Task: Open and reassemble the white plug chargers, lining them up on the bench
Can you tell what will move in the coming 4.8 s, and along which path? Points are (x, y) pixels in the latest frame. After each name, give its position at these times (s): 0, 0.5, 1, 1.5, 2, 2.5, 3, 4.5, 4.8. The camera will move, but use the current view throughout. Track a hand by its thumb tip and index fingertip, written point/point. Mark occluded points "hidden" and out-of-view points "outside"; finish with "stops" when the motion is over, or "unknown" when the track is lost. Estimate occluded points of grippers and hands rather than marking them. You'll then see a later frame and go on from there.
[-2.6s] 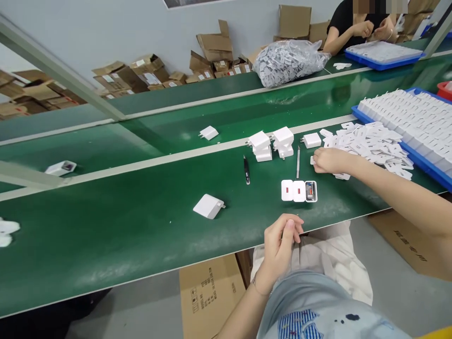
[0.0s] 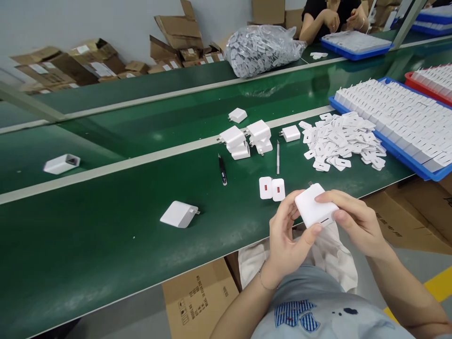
white plug charger: (266, 187) (266, 187) (266, 187) (266, 187) (266, 187) (266, 187) (262, 195) (246, 187) (246, 187)
white plug charger: (316, 205) (309, 208) (306, 212) (302, 214) (311, 193) (280, 181) stops
white plug charger: (238, 115) (238, 115) (238, 115) (238, 115) (238, 115) (238, 115) (285, 95) (297, 179) (297, 179)
white slotted charger cover: (324, 220) (312, 217) (309, 229) (307, 229) (310, 194) (281, 181) stops
left hand: (321, 223)/(309, 194) (306, 213)/(303, 196) (321, 231)/(304, 198) (319, 232)/(303, 200) (281, 218)/(291, 206) (274, 205)/(252, 177) (276, 209)/(262, 187) (307, 207)/(313, 206) (286, 203)/(290, 197)
right hand: (331, 214)/(313, 204) (319, 214)/(305, 192) (321, 227)/(308, 206) (321, 223)/(305, 213) (316, 196)/(307, 186) (279, 131)/(275, 130) (286, 102)/(294, 93) (323, 169)/(321, 167) (329, 166)/(326, 168)

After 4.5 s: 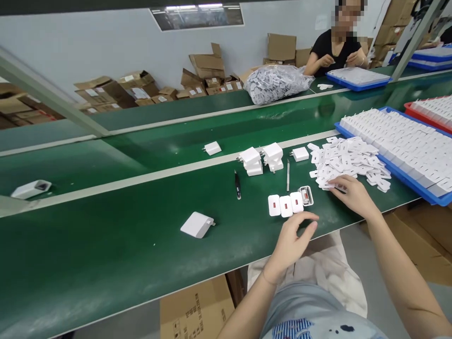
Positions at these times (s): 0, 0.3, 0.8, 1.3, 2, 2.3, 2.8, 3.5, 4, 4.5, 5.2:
white plug charger: (274, 205) (274, 205) (274, 205) (274, 205) (274, 205) (274, 205) (274, 205) (236, 204) stops
white plug charger: (286, 206) (286, 206) (286, 206) (286, 206) (286, 206) (286, 206) (286, 206) (249, 203) (248, 198) stops
white plug charger: (306, 196) (306, 196) (306, 196) (306, 194) (331, 212) (321, 219) (327, 203) (277, 198) stops
white plug charger: (213, 148) (213, 148) (213, 148) (213, 148) (213, 148) (213, 148) (213, 148) (213, 148) (282, 120) (292, 212) (287, 229)
white slotted charger cover: (331, 186) (329, 184) (310, 189) (305, 192) (336, 227) (325, 237) (334, 204) (276, 198) stops
left hand: (316, 222)/(322, 222) (297, 218)/(300, 212) (313, 203)/(319, 206) (310, 196)/(315, 203) (337, 234)/(320, 197) (322, 239)/(309, 209) (290, 228)/(292, 209) (234, 208)/(233, 200) (220, 215)/(223, 205) (307, 227)/(299, 212) (300, 236)/(293, 220)
right hand: (331, 187)/(329, 185) (336, 185)/(333, 186) (311, 187)/(305, 186) (303, 192)/(294, 182) (345, 227)/(326, 206) (335, 230)/(320, 235) (323, 193)/(316, 194) (261, 152)/(271, 165) (282, 127)/(284, 121) (313, 222)/(289, 220) (320, 166)/(315, 166)

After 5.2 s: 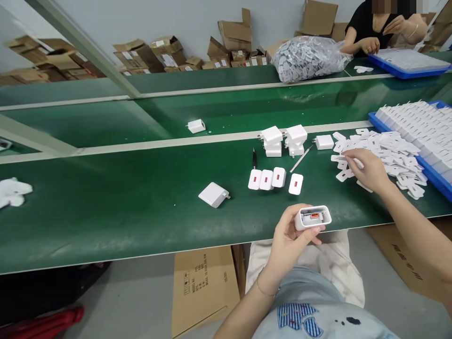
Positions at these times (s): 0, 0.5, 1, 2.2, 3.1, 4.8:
white plug charger: (313, 218) (309, 213) (301, 222) (321, 225) (326, 212) (310, 179)
white plug charger: (196, 125) (196, 125) (196, 125) (196, 125) (196, 125) (315, 194)
white slotted charger cover: (339, 157) (314, 210) (305, 218) (326, 243) (333, 221) (312, 174)
left hand: (320, 228)/(312, 210) (320, 224)/(317, 205) (312, 223)/(314, 210) (330, 253)/(317, 205) (328, 219)/(322, 201) (318, 238)/(297, 189)
right hand: (349, 159)/(342, 159) (327, 221)/(315, 212) (321, 244)/(305, 221) (335, 251)/(317, 218) (338, 213)/(324, 211) (328, 188)/(296, 173)

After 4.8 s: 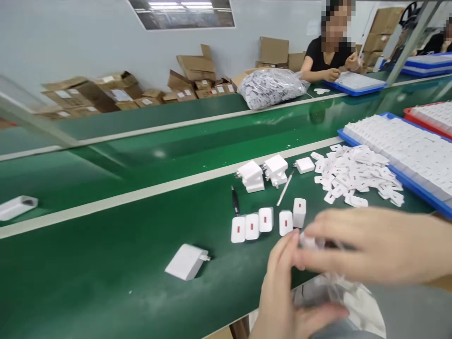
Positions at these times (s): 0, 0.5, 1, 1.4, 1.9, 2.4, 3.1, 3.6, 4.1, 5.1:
white plug charger: (312, 243) (309, 287) (302, 285) (306, 293) (296, 318) (317, 310) (323, 275) (324, 285) (325, 285) (331, 239)
white slotted charger cover: hidden hidden (338, 182) (305, 284) (289, 301) (322, 309) (329, 299) (333, 312) (333, 311) (336, 254)
left hand: (328, 302)/(291, 243) (328, 285)/(304, 252) (328, 293)/(294, 253) (319, 280)/(300, 263) (330, 307)/(298, 303) (327, 293)/(323, 309) (326, 293)/(305, 248) (331, 302)/(304, 251) (327, 305)/(305, 251) (303, 286)/(282, 241)
right hand: (326, 242)/(288, 234) (344, 181)/(343, 173) (345, 188)/(334, 184) (331, 297)/(311, 310) outside/(294, 316) (324, 299)/(298, 275) (327, 292)/(312, 263) (332, 292)/(314, 277) (339, 296)/(321, 272) (334, 247)/(331, 229)

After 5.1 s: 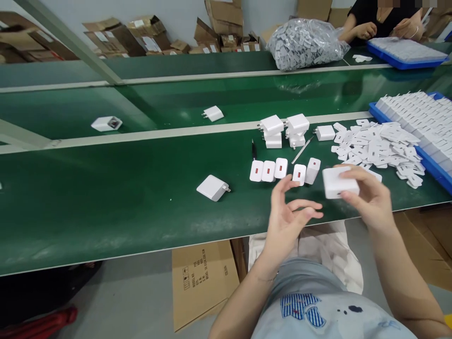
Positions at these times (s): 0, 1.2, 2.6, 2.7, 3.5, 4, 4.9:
white plug charger: (340, 182) (324, 173) stops
white plug charger: (213, 113) (228, 96) (290, 229) (289, 228) (313, 257) (314, 243) (352, 229)
white slotted charger cover: (342, 195) (328, 167) stops
white slotted charger cover: hidden (344, 149) (293, 221) (291, 221) (315, 257) (315, 243) (357, 256)
left hand: (309, 205)/(294, 179) (236, 107)/(227, 102) (303, 225)/(299, 221) (301, 224)/(301, 226) (322, 245)/(313, 240) (317, 231)/(316, 232) (338, 249)/(312, 199)
right hand: (341, 191)/(341, 179) (343, 168)/(333, 165) (311, 236)/(296, 211) (312, 234)/(294, 209) (317, 236)/(303, 213) (314, 238)/(302, 211) (349, 238)/(325, 231)

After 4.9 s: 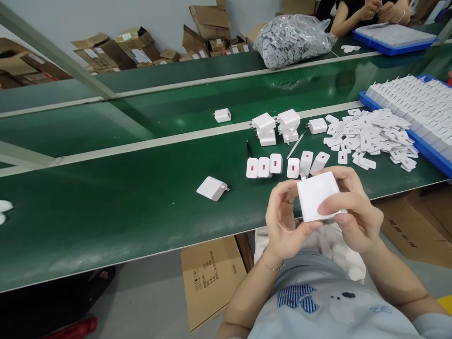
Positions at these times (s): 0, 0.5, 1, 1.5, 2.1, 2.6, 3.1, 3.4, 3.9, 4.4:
white plug charger: (320, 197) (355, 177) (330, 168) (337, 156) (331, 164) stops
white plug charger: (222, 115) (222, 115) (245, 105) (247, 104) (256, 192) (276, 250) (300, 228) (296, 230) (297, 227) (307, 226)
white slotted charger cover: (324, 218) (357, 185) (347, 167) (341, 155) (334, 163) stops
white slotted charger cover: hidden hidden hidden hidden hidden (343, 146) (325, 206) (308, 219) (308, 216) (319, 221)
left hand: (326, 228)/(301, 185) (308, 204)/(307, 183) (248, 109)/(242, 101) (255, 110)/(241, 109) (270, 209)/(264, 175) (303, 254)/(291, 206) (317, 243)/(308, 195) (319, 239)/(307, 195) (313, 238)/(304, 220) (311, 233)/(316, 230)
right hand: (335, 216)/(313, 213) (348, 191)/(348, 178) (327, 183)/(326, 167) (339, 162)/(333, 169) (338, 158)/(338, 155) (342, 147)/(342, 146) (333, 186)/(317, 187) (307, 211)/(289, 208) (302, 223)/(288, 183) (313, 218)/(295, 201)

